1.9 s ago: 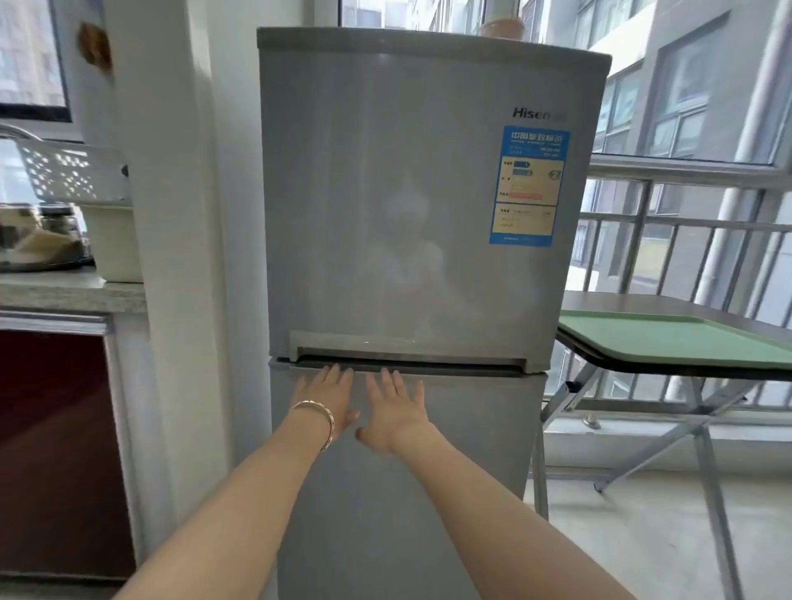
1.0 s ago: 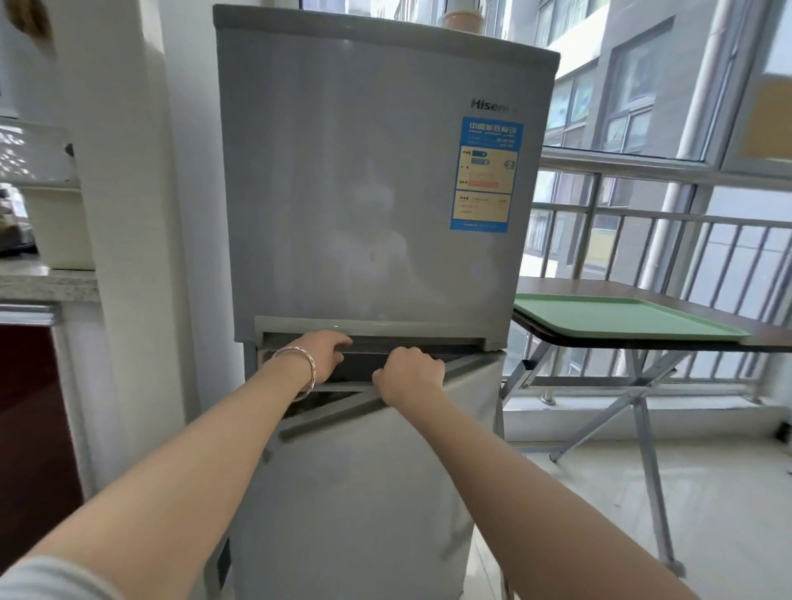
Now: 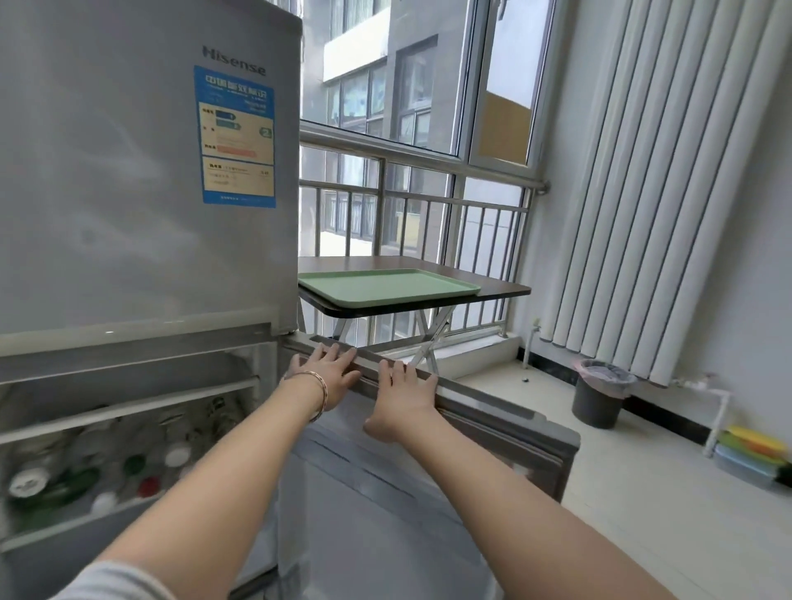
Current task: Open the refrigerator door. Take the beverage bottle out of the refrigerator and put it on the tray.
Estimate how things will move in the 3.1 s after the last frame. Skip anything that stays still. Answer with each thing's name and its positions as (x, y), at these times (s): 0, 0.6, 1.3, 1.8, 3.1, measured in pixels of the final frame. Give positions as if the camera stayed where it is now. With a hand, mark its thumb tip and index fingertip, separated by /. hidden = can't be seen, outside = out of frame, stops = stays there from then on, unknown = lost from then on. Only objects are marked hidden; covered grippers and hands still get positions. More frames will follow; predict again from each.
lower gray refrigerator door: (415, 495) (421, 486) (392, 444) stops
pale tea bottle with white cap and green neck band: (177, 437) (177, 437) (177, 437) (172, 429) (253, 356)
left hand: (356, 371)/(355, 347) (333, 367)/(318, 337) (172, 447)/(174, 443) (140, 475)/(151, 454) (234, 337)/(242, 334)
right hand: (370, 420)/(387, 357) (345, 369)/(350, 350) (195, 464)/(196, 425) (171, 451)/(179, 435) (241, 301)/(250, 289)

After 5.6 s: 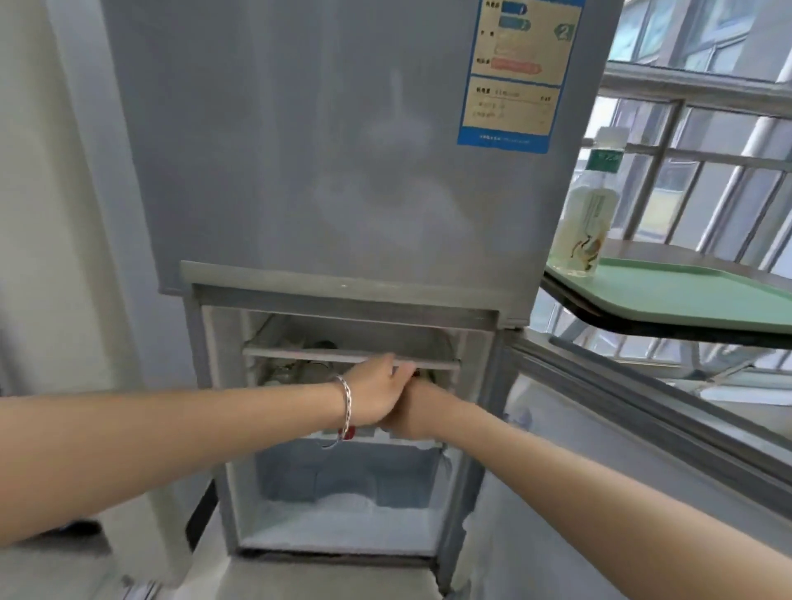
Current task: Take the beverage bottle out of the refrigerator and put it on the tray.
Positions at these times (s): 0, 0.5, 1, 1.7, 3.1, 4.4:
unlabeled clear bottle with green cap: (344, 386) (344, 386) (343, 380) (381, 399) (657, 200) (644, 211)
left hand: (412, 363)/(396, 379) (354, 402)/(341, 375) (346, 402)/(326, 385) (416, 324)/(383, 323) (666, 232)/(652, 253) (386, 424)/(387, 399)
right hand: (379, 415)/(385, 400) (347, 449)/(361, 390) (371, 465)/(376, 398) (374, 440)/(384, 403) (668, 241)/(658, 244) (398, 432)/(401, 400)

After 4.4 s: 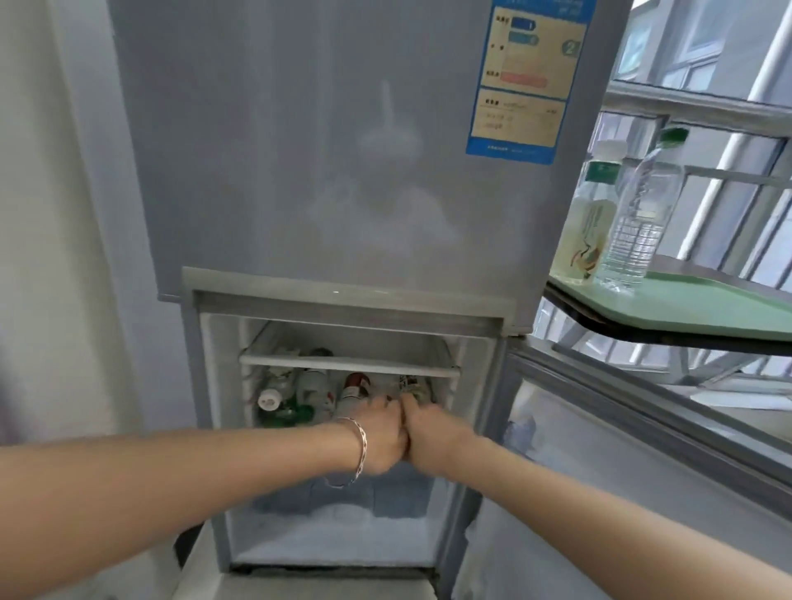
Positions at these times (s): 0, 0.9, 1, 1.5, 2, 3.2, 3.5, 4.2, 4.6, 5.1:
water bottle with green cap and green-white label: (314, 380) (314, 380) (314, 380) (315, 379) (384, 421) (718, 218) (708, 215) (735, 220) stops
left hand: (392, 432)/(391, 407) (315, 412)/(306, 375) (316, 406)/(310, 371) (324, 388)/(332, 388) (445, 290)/(404, 306) (708, 257)/(693, 268) (709, 257)/(693, 262) (514, 335)/(506, 351) (333, 447)/(334, 454) (305, 404)/(265, 393)
right hand: (403, 441)/(406, 408) (337, 456)/(338, 394) (338, 456)/(338, 393) (352, 454)/(345, 384) (410, 444)/(388, 403) (678, 238)/(686, 248) (667, 235)/(698, 241) (507, 293)/(530, 328) (348, 408)/(353, 422) (319, 409)/(318, 393)

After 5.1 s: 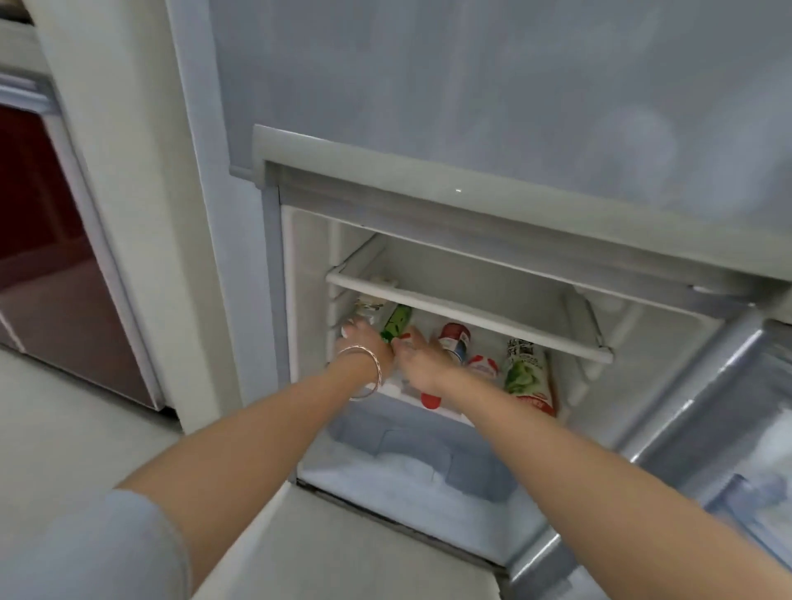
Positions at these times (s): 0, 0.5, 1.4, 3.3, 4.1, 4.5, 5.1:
short clear bottle with white cap and yellowish label: (369, 309) (373, 313) (544, 378) outside hidden hidden hidden
large green plum tea bottle: (396, 323) (396, 323) (396, 323) (396, 323) (396, 323) (396, 323) (373, 328)
left hand: (391, 345)/(349, 322) (382, 324)/(372, 342) (686, 174)/(552, 197) outside (605, 308)/(641, 356) (443, 369)/(429, 387) (368, 375)/(349, 367)
right hand: (405, 355)/(408, 336) (394, 349)/(410, 331) (546, 428)/(473, 381) outside (619, 309)/(639, 350) (455, 368)/(452, 394) (412, 377)/(411, 380)

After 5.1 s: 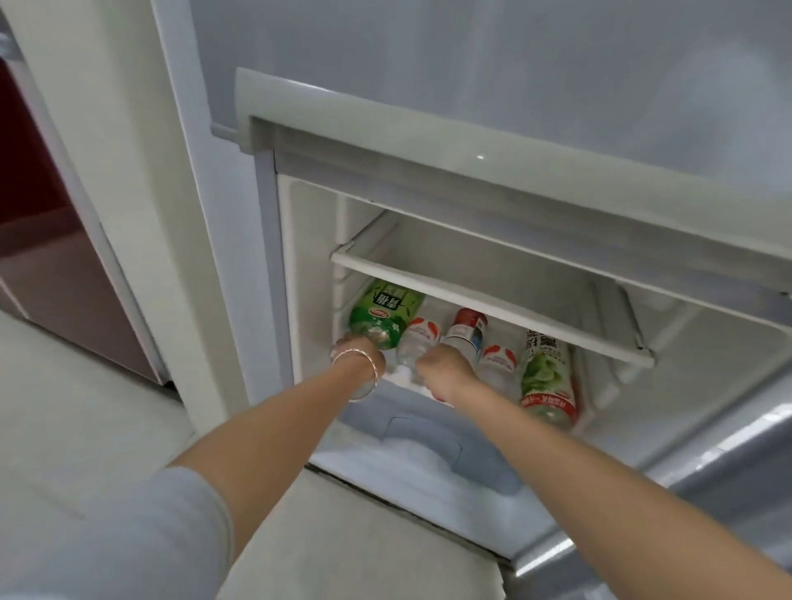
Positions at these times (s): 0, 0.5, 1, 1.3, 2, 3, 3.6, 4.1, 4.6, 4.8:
large green plum tea bottle: (382, 313) (382, 314) (367, 338) (409, 386) hidden outside outside stops
left hand: (375, 362)/(356, 351) (374, 338)/(361, 348) (355, 304)/(336, 322) (469, 245)/(393, 283) unknown
right hand: (423, 367)/(422, 372) (410, 367)/(412, 358) (398, 393)/(407, 373) (429, 444)/(442, 396) unknown

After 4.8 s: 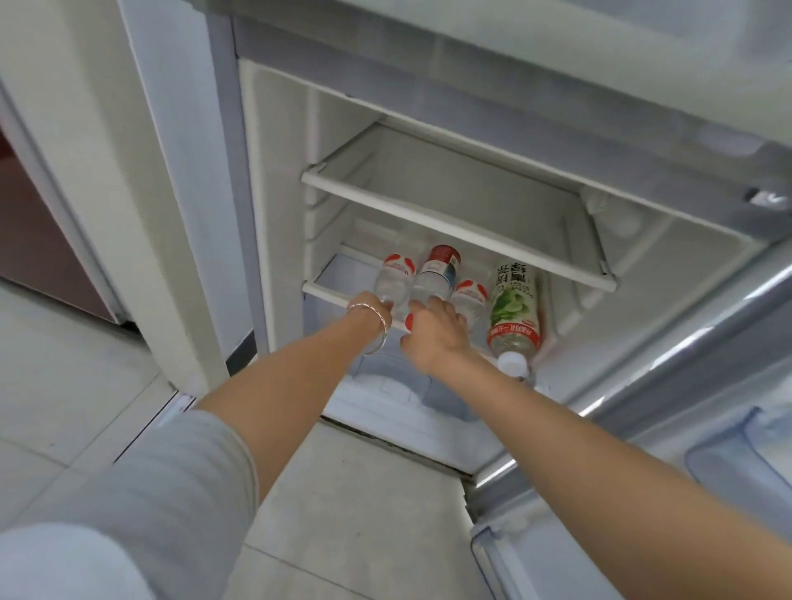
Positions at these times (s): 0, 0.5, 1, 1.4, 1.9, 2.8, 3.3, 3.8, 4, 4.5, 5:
white-capped water bottle with red-white label: (392, 281) (379, 271) (513, 335) hidden hidden hidden hidden hidden hidden hidden hidden
red-capped water bottle with red label: (433, 280) (433, 280) (433, 280) (433, 280) (433, 280) (433, 280) (433, 280) (434, 284) (431, 285) (392, 305) outside
left hand: (386, 304)/(375, 311) (365, 259)/(338, 259) (759, 17)/(614, 106) unknown
right hand: (407, 338)/(412, 307) (410, 347)/(417, 294) (557, 423)/(498, 331) unknown

